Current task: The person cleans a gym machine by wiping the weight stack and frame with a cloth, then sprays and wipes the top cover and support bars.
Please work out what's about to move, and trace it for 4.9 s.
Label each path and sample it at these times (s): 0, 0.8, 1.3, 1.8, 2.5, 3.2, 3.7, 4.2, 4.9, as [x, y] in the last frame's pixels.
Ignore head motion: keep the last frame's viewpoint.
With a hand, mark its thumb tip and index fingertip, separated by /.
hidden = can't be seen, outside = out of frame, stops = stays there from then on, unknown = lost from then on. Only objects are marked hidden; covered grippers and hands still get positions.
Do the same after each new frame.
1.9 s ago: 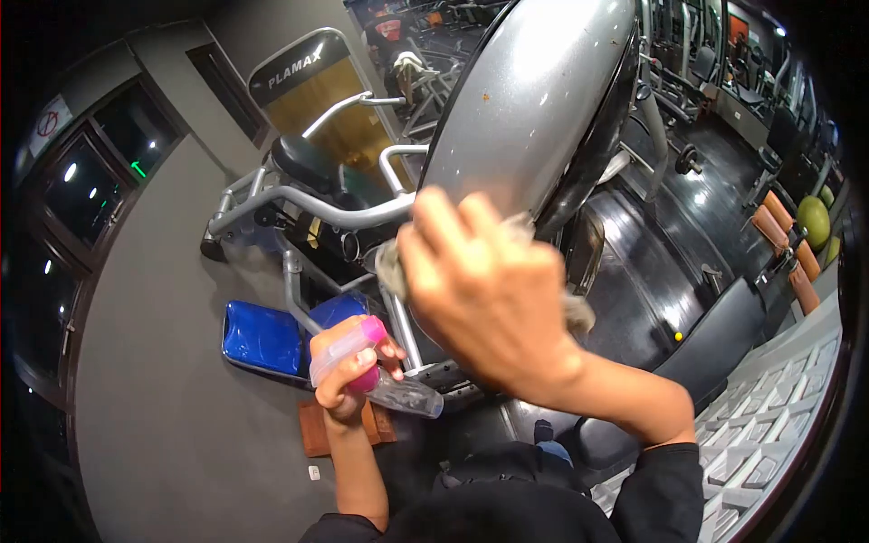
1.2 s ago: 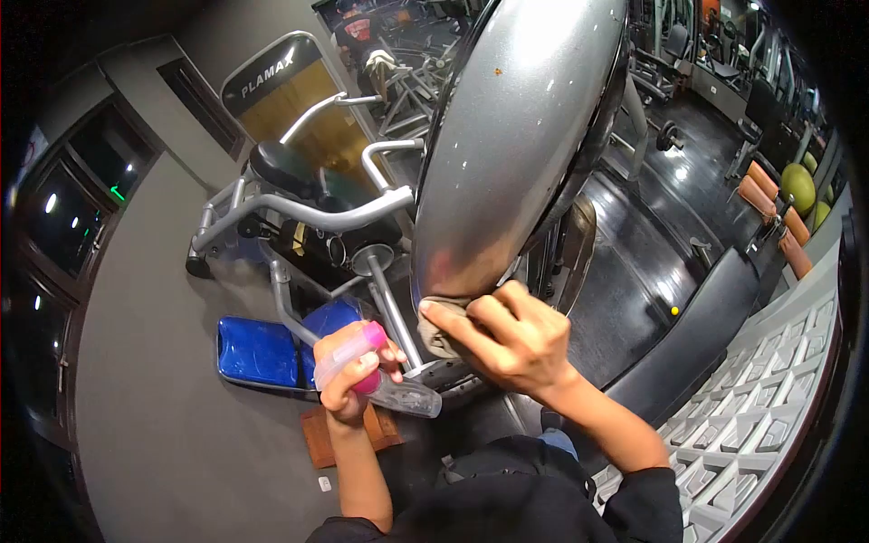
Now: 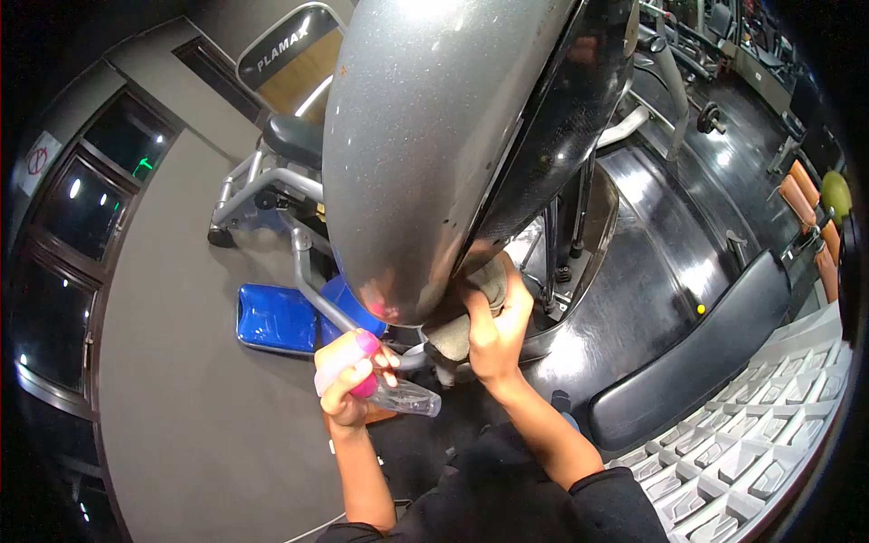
clear spray bottle with pink nozzle: [387, 391] [402, 404] [387, 414] [375, 413] [352, 408] [361, 402] [383, 389] [405, 384] [412, 384]
grey-green cleaning cloth: [470, 307] [437, 343] [449, 328] [402, 333] [383, 327] [417, 332] [447, 336] [476, 303] [471, 293]
left hand: [358, 365]/[380, 350] [385, 375]/[400, 368] [370, 386]/[386, 379] [358, 386]/[377, 376] [348, 386]/[364, 381] [361, 379]/[379, 373] [375, 360]/[389, 354] [394, 359]/[407, 356] [402, 361]/[415, 356]
right hand: [458, 290]/[465, 270] [431, 346]/[447, 315] [443, 317]/[456, 307] [403, 348]/[386, 336] [389, 329]/[370, 298] [412, 335]/[395, 329] [434, 343]/[425, 329] [462, 303]/[465, 284] [466, 293]/[467, 280]

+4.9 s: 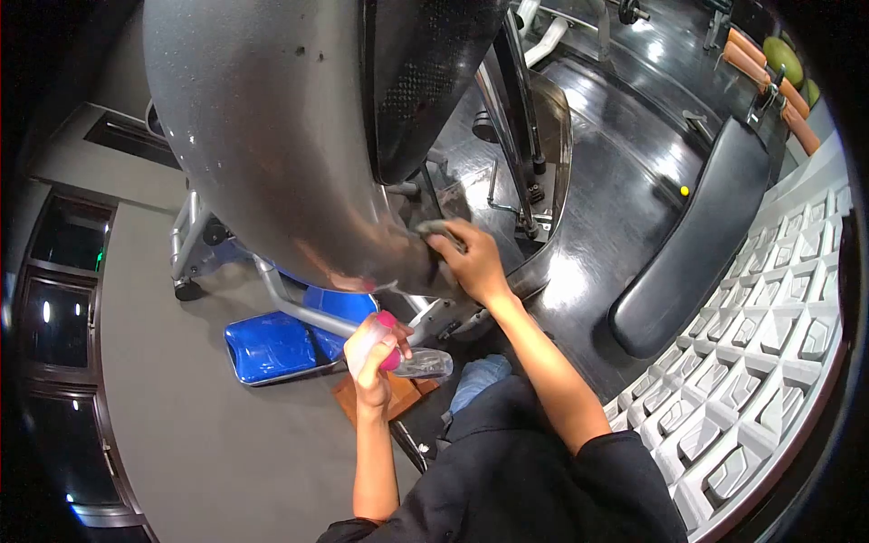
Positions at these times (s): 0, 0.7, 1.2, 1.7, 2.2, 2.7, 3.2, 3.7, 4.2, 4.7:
clear spray bottle with pink nozzle: [409, 360] [410, 362] [402, 369] [406, 374] [405, 369] [369, 357] [340, 359] [327, 351] [325, 334] [335, 330]
grey-green cleaning cloth: [439, 236] [473, 279] [477, 283] [479, 284] [473, 298] [458, 301] [399, 311] [380, 302] [403, 300] [436, 306]
left hand: [386, 337]/[400, 327] [387, 337]/[402, 328] [380, 344]/[393, 337] [386, 348]/[399, 342] [385, 339]/[398, 334] [356, 325]/[369, 321] [337, 337]/[349, 334] [327, 331]/[338, 327] [331, 316]/[338, 316] [341, 312]/[350, 309]
right hand: [432, 237]/[430, 224] [468, 270]/[468, 256] [475, 277]/[476, 264] [468, 254]/[472, 252] [468, 287]/[476, 276] [456, 292]/[467, 286] [401, 300]/[412, 288] [382, 296]/[365, 281] [407, 300]/[393, 280] [431, 301]/[432, 284]

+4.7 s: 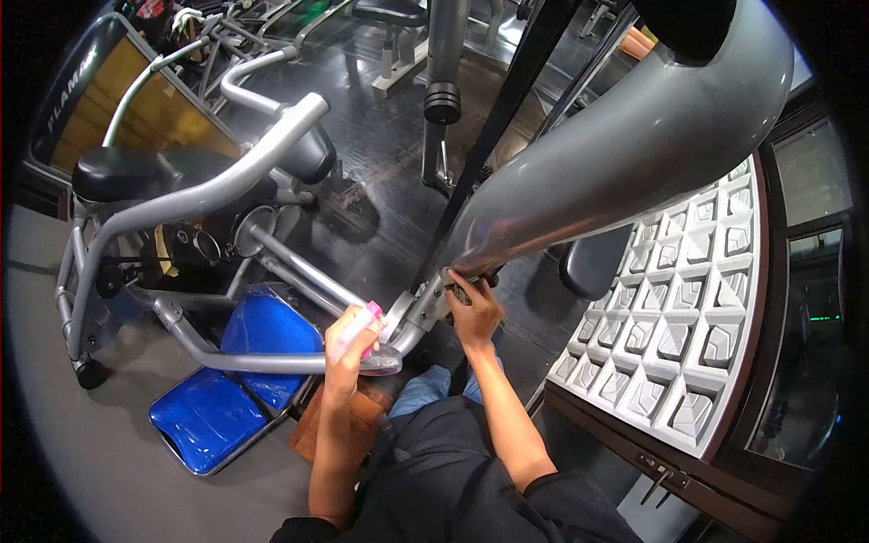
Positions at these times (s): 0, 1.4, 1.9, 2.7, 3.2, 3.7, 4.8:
clear spray bottle with pink nozzle: [369, 353] [369, 360] [358, 362] [359, 369] [403, 365] [416, 358] [398, 384]
grey-green cleaning cloth: [460, 291] [437, 293] [431, 276] [445, 284] [465, 347] [466, 353] [449, 315]
left hand: [375, 326]/[381, 319] [377, 335]/[382, 338] [361, 338]/[366, 339] [361, 343]/[364, 343] [418, 333]/[413, 335] [429, 321]/[423, 326] [396, 337]/[403, 338]
right hand: [449, 287]/[454, 266] [456, 279]/[449, 268] [441, 267]/[431, 259] [434, 270]/[427, 256] [481, 318]/[475, 315] [475, 332]/[478, 321] [458, 291]/[459, 292]

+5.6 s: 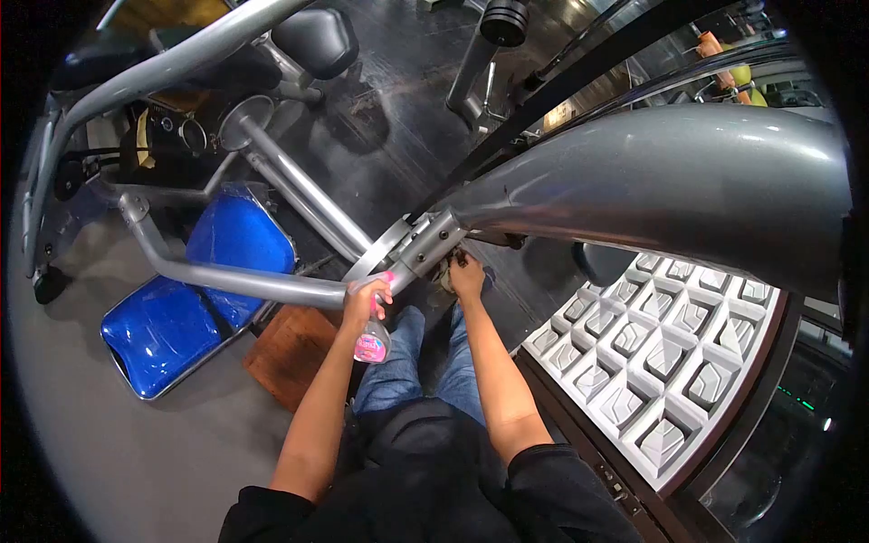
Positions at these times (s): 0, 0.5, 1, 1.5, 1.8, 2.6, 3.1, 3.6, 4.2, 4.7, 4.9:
clear spray bottle with pink nozzle: [372, 333] [371, 334] [373, 334] [370, 328] [350, 335] [353, 335] [351, 335] [352, 336] [351, 336] [334, 327] [319, 328]
grey-green cleaning cloth: [449, 273] [416, 302] [419, 305] [421, 243] [424, 249] hidden hidden [413, 270] [403, 273] [395, 282] [395, 285]
left hand: [382, 280]/[389, 283] [383, 279]/[391, 280] [383, 280]/[392, 281] [368, 290]/[375, 290] [350, 281]/[360, 283] [355, 278]/[363, 288] [354, 280]/[360, 289] [354, 278]/[361, 289] [354, 278]/[361, 285] [326, 279]/[339, 278] [314, 276]/[330, 283]
right hand: [448, 253]/[460, 249] [427, 275]/[434, 274] [433, 275]/[432, 274] [425, 247]/[425, 235] [412, 218]/[416, 216] [439, 217]/[442, 211] [428, 207]/[433, 206] [396, 242]/[400, 240] [389, 260]/[395, 252] [387, 285]/[387, 274] [390, 291]/[384, 273]

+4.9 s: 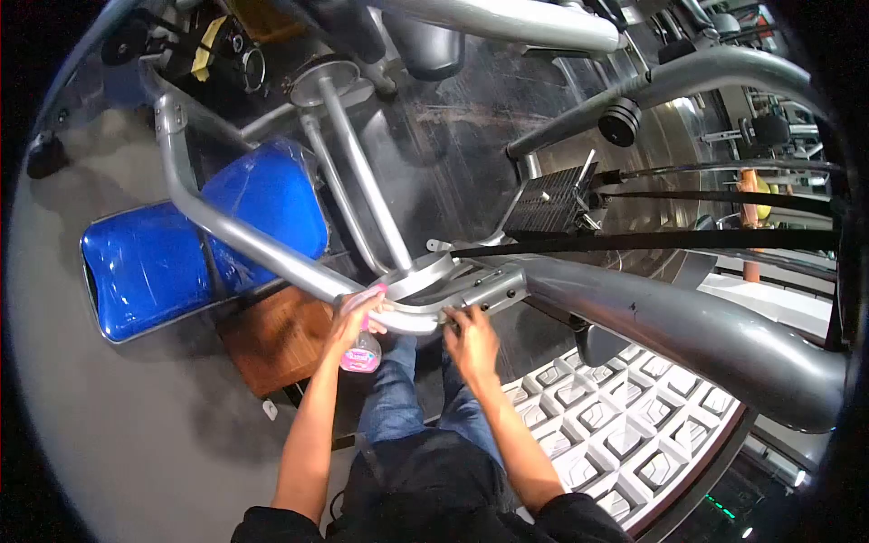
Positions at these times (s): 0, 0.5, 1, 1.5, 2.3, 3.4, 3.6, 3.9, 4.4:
clear spray bottle with pink nozzle: [361, 342] [355, 345] [352, 344] [353, 344] [353, 345] [303, 307] stops
grey-green cleaning cloth: [454, 324] [463, 341] [425, 357] [398, 344] [424, 337] [388, 326] [434, 326] [390, 303] [391, 297]
left hand: [377, 288]/[385, 299] [380, 288]/[384, 291] [382, 283]/[376, 297] [386, 284]/[377, 297] [389, 287]/[379, 301] [327, 261]/[337, 266] [332, 265]/[333, 277] [329, 265]/[329, 280] [329, 270]/[325, 282]
right hand: [446, 328]/[446, 309] [461, 336]/[469, 324] [450, 337]/[454, 333] [429, 324]/[430, 322] [451, 326]/[450, 324] [392, 328]/[395, 311] [428, 326]/[431, 315] [384, 297]/[390, 288] [369, 284]/[379, 278]

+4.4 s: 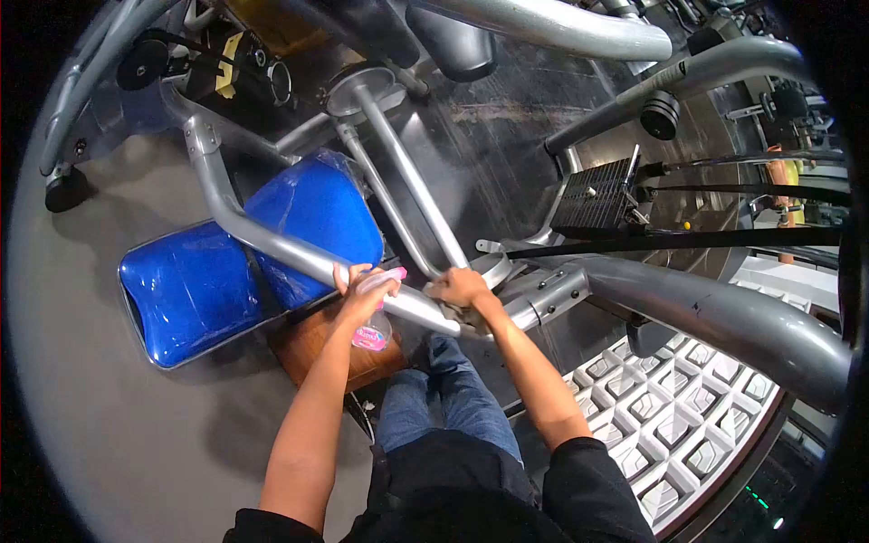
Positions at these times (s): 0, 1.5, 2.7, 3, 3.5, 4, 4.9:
clear spray bottle with pink nozzle: [372, 322] [371, 322] [326, 433] [313, 432] [302, 435] [296, 417] [275, 270]
grey-green cleaning cloth: [456, 304] [456, 328] [401, 300] [419, 312] [373, 282] [361, 283] [340, 272]
left hand: [396, 283]/[391, 294] [394, 282]/[397, 286] [316, 418]/[325, 417] [300, 417]/[311, 416] [287, 419]/[299, 417] [280, 400]/[292, 398] [274, 240]/[276, 259]
right hand: [435, 293]/[442, 286] [453, 342]/[441, 327] [419, 298]/[408, 285] [432, 302]/[418, 289] [384, 275]/[376, 263] [350, 271]/[347, 266] [350, 284]/[335, 275]

